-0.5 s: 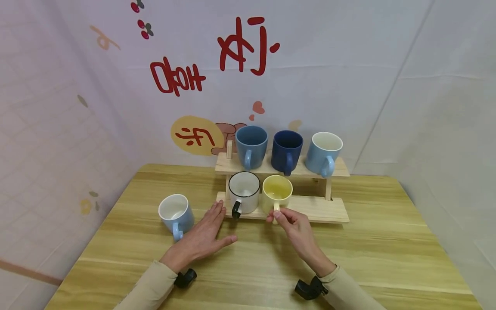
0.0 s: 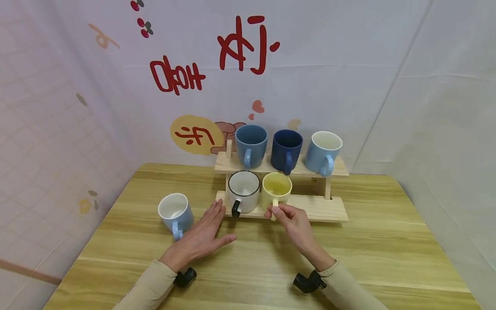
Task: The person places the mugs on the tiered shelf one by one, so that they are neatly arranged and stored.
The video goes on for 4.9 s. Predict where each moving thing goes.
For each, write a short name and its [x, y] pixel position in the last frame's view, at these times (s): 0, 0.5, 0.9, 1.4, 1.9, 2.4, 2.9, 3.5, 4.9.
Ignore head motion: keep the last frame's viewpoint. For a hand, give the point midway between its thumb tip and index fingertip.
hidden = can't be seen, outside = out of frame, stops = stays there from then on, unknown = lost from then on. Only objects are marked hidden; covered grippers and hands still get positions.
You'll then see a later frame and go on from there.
light blue mug with white interior: [176, 213] [176, 213] [176, 213] [176, 213] [176, 213] [176, 213] [176, 213] [177, 213] [177, 201]
left hand: [228, 223] [224, 224] [210, 222] [178, 221] [152, 226] [158, 235] [174, 232] [179, 228] [173, 227]
right hand: [270, 211] [279, 217] [303, 217] [328, 215] [334, 213] stops

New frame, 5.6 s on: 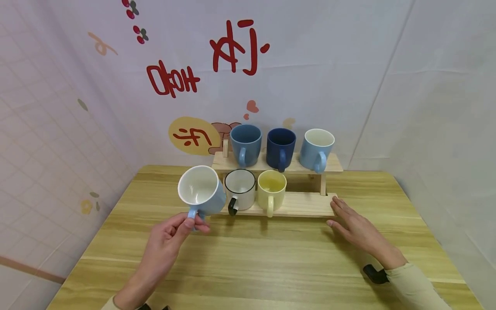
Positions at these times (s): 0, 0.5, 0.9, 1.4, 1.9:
light blue mug with white interior: [201, 191] [243, 188] [277, 193] [308, 199] [309, 194]
left hand: [198, 224] [239, 220] [276, 225] [308, 228] [315, 218]

